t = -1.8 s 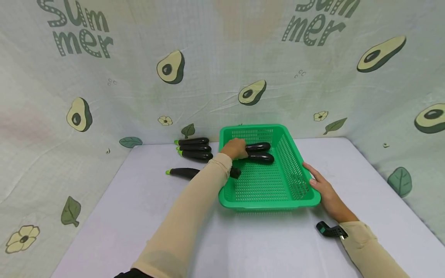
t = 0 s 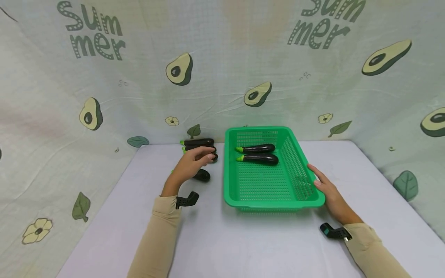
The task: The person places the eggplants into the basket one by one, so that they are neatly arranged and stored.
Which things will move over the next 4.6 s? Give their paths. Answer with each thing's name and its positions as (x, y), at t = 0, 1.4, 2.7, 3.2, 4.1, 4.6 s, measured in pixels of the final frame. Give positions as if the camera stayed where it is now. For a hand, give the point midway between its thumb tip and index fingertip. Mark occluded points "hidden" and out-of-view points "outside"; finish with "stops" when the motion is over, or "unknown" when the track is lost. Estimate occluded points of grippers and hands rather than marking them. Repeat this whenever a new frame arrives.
dark purple eggplant: (197, 175) (197, 175) (193, 172) (192, 170) (198, 164) (199, 159)
left hand: (213, 154) (186, 165) (189, 172) (188, 171) (193, 167) (194, 163)

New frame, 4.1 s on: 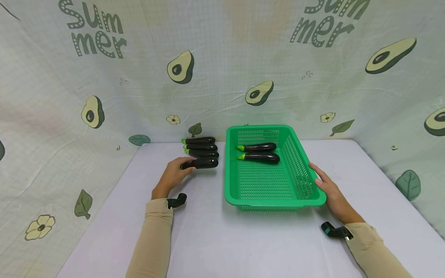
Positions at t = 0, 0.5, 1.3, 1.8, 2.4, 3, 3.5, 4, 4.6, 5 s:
dark purple eggplant: (198, 163) (200, 158) (200, 155) (205, 152) (213, 151) (225, 149) (232, 143) (243, 138) (254, 142) (263, 145)
left hand: (194, 165) (195, 161) (195, 156) (200, 154) (210, 152) (223, 150) (231, 143) (243, 138) (254, 142) (263, 145)

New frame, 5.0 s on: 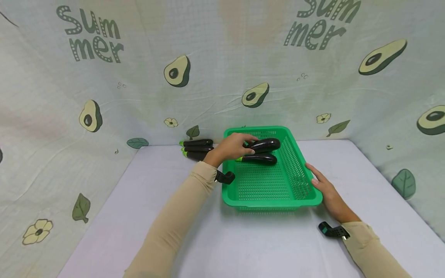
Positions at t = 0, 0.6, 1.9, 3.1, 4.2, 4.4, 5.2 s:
dark purple eggplant: (259, 146) (265, 149) (261, 158) (258, 164) stops
left hand: (259, 147) (265, 149) (261, 160) (257, 164) stops

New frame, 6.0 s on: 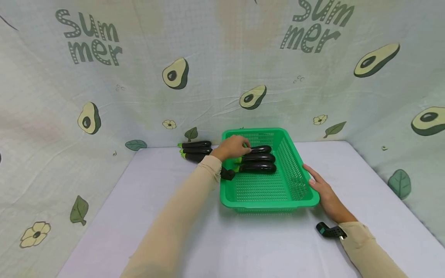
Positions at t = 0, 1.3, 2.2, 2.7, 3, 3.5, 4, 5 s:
dark purple eggplant: (196, 158) (196, 158) (196, 158) (200, 159) (201, 161) (203, 164) (201, 163) (199, 158)
left hand: (253, 151) (207, 147) (199, 156) (199, 159) (200, 162) (203, 165) (201, 164) (200, 160)

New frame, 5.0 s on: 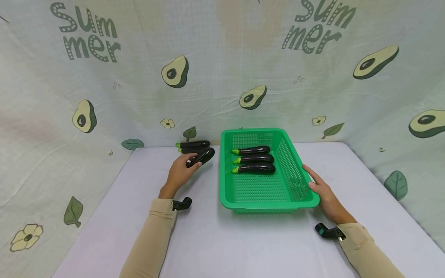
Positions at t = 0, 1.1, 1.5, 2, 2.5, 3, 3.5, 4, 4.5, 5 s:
dark purple eggplant: (199, 158) (200, 155) (201, 153) (201, 151) (205, 152) (212, 154) (218, 155) (223, 157) (231, 162) (242, 158)
left hand: (199, 160) (200, 155) (200, 154) (200, 152) (204, 153) (212, 158) (217, 158) (222, 159) (231, 163) (241, 159)

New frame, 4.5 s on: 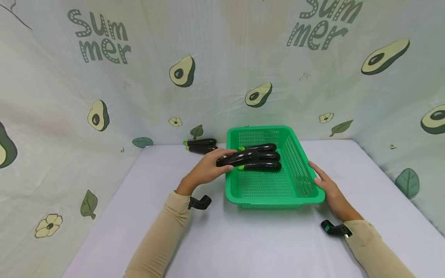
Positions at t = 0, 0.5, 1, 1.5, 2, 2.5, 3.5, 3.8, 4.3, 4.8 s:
dark purple eggplant: (236, 158) (247, 155) (259, 147) (264, 149) (268, 157) (269, 157) (268, 163) (268, 165) (267, 166) (265, 167)
left hand: (236, 160) (246, 156) (258, 147) (265, 149) (270, 155) (270, 156) (267, 163) (268, 165) stops

